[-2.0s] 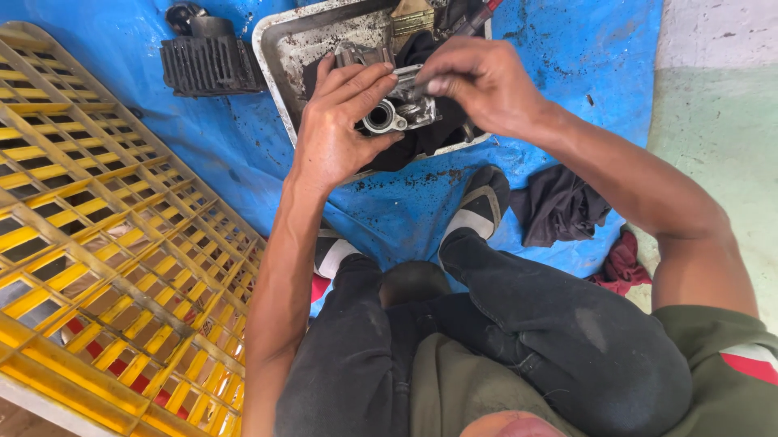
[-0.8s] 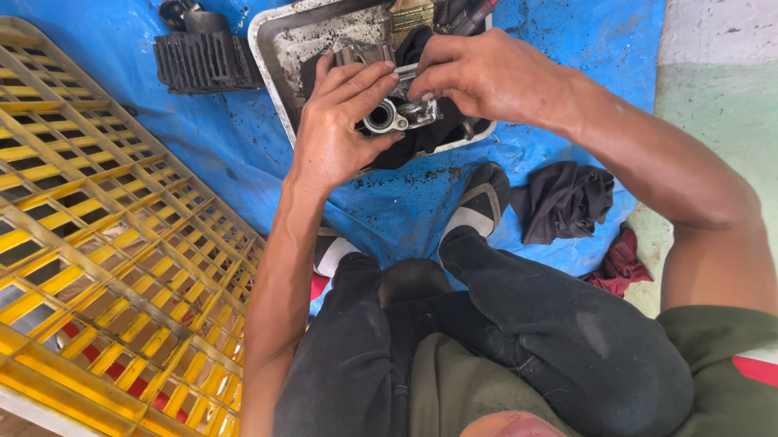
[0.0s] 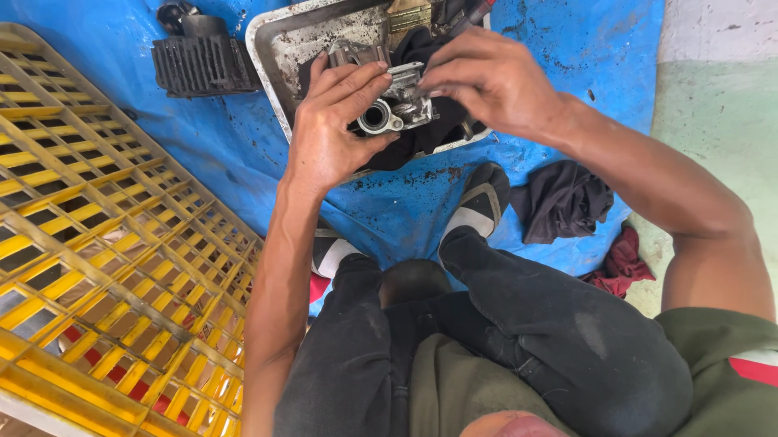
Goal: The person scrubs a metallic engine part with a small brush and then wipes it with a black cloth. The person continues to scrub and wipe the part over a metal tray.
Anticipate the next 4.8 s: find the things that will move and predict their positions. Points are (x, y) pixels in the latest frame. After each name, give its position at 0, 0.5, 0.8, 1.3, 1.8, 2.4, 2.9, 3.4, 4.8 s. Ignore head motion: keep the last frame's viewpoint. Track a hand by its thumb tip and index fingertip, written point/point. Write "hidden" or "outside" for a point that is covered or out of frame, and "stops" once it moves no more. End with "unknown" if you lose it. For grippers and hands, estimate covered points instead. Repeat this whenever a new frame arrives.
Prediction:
left hand: (391, 140)/(387, 79) (391, 141)/(387, 79) (390, 140)/(386, 77) (392, 139)/(381, 51) (392, 138)/(373, 37) (393, 137)/(365, 31) (392, 135)/(362, 27) stops
right hand: (440, 93)/(424, 83) (452, 101)/(421, 95) (451, 89)/(420, 80) (452, 84)/(424, 66) (425, 111)/(403, 105) (420, 101)/(412, 95) (426, 94)/(410, 90) (416, 88)/(400, 79) (418, 91)/(403, 88)

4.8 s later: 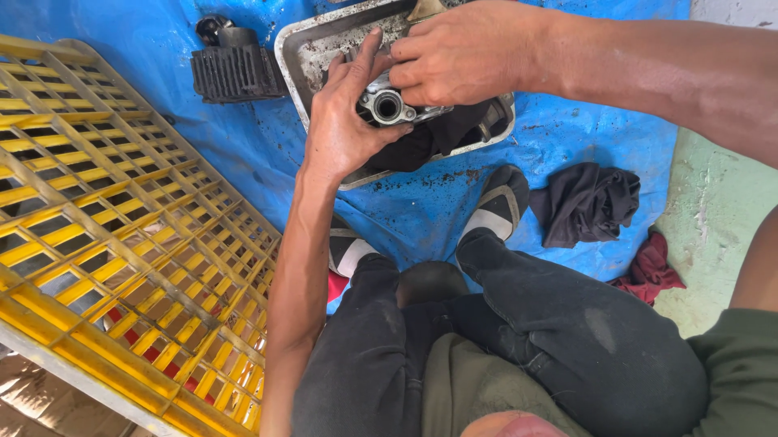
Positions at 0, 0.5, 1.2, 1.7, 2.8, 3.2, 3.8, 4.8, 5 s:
right hand: (433, 88)/(418, 86) (433, 91)/(420, 85) (434, 79)/(422, 70) (455, 99)/(437, 94) (451, 107)/(442, 91) (451, 114)/(438, 100) (437, 97)/(425, 81) (452, 116)/(436, 104) (455, 119)/(435, 109)

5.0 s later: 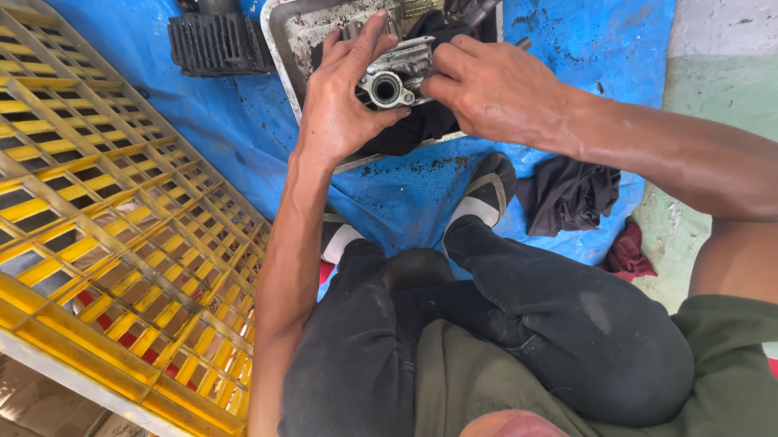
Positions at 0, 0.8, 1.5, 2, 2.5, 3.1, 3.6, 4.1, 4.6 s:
small dark gray scrubbing piece: hidden hidden hidden (419, 80) (428, 56) hidden hidden (419, 80) (446, 71)
left hand: (404, 115)/(380, 10) (402, 116)/(377, 9) (401, 117)/(378, 9) (400, 116)/(375, 9) (398, 113)/(369, 4) (398, 110)/(371, 1) (396, 115)/(381, 1) (394, 113)/(376, 9) (384, 124)/(391, 24)
right hand: (454, 100)/(434, 89) (458, 91)/(432, 77) (441, 96)/(415, 88) (426, 91)/(415, 80) (423, 58)/(415, 46) (435, 87)/(408, 76) (437, 101)/(422, 88) (437, 97)/(424, 81) (450, 84)/(436, 70)

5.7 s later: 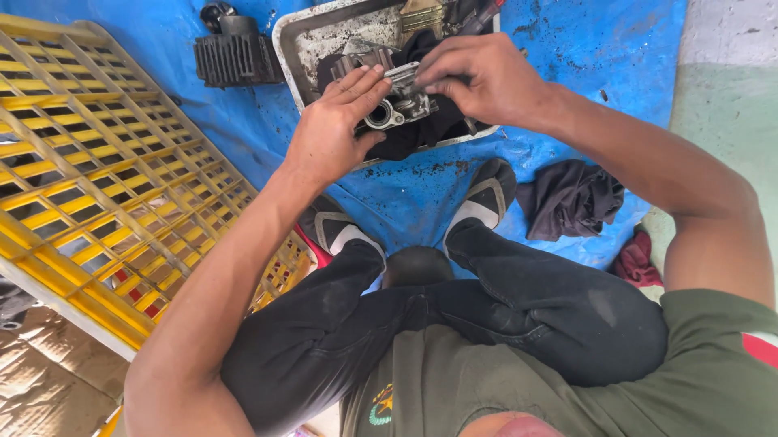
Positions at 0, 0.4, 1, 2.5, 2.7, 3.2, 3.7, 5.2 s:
silver finned engine cylinder head: (391, 98) (389, 92) (388, 88) (387, 84) (389, 85) (388, 85) (388, 85) (398, 82)
small dark gray scrubbing piece: (413, 87) (406, 87) (409, 76) (427, 49) hidden hidden hidden hidden
left hand: (379, 140)/(388, 80) (378, 135)/(387, 73) (379, 131)/(386, 71) (380, 127)/(370, 28) (379, 127)/(373, 33) (381, 125)/(371, 32) (379, 127)/(372, 33) (385, 119)/(378, 25)
right hand: (435, 88)/(420, 84) (422, 87)/(406, 81) (428, 78)/(410, 72) (460, 67)/(435, 56) (438, 83)/(408, 73) (443, 76)/(411, 65) (456, 64)/(426, 56) unknown

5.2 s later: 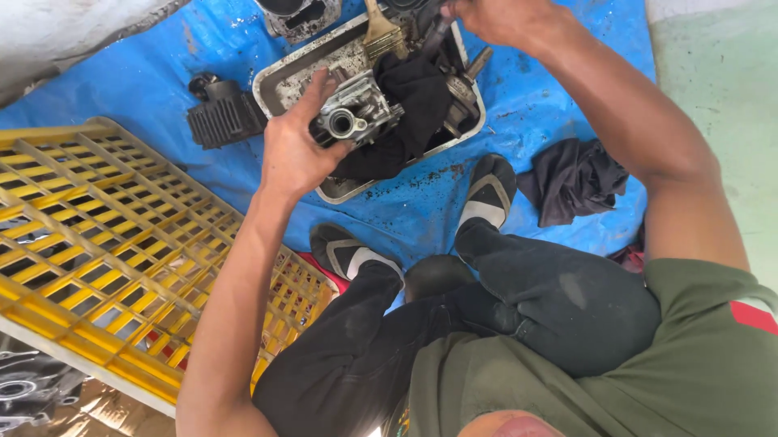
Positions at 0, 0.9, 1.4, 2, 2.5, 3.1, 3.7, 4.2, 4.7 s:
silver finned engine cylinder head: (353, 110) (340, 108) (332, 112) (330, 115) (334, 114) (335, 121) (351, 120) (352, 116) (347, 114)
wooden paintbrush with red tip: (379, 27) (368, 24) (383, 31) (339, 65) (375, 27) (346, 83) (334, 68) (331, 64) (338, 58)
left hand: (349, 146)/(321, 64) (342, 144)/(301, 58) (344, 147)/(279, 63) (345, 149)/(282, 66) (347, 151)/(287, 70) (346, 153)/(289, 73) (361, 155)/(299, 70) (360, 154)/(298, 72) (361, 152)/(267, 66)

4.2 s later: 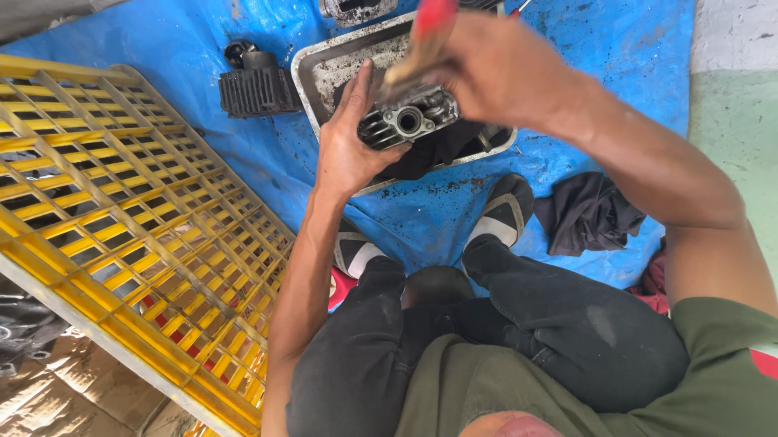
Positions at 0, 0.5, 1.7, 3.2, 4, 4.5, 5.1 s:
silver finned engine cylinder head: (407, 112) (404, 109) (399, 106) (394, 100) (361, 91) (366, 95) (369, 91)
wooden paintbrush with red tip: (416, 58) (421, 53) (451, 58) (423, 68) (414, 93) (420, 77) (425, 13)
left hand: (406, 151)/(365, 58) (407, 149)/(336, 47) (401, 144)/(352, 52) (414, 115)/(368, 67) (387, 121)/(359, 100) (388, 119)/(341, 94) (381, 120)/(314, 80)
right hand: (435, 77)/(424, 41) (441, 69)/(422, 35) (489, 70)/(449, 43) (438, 90)/(423, 63) (435, 99)/(421, 63) (452, 72)/(422, 58) (446, 30)/(436, 10)

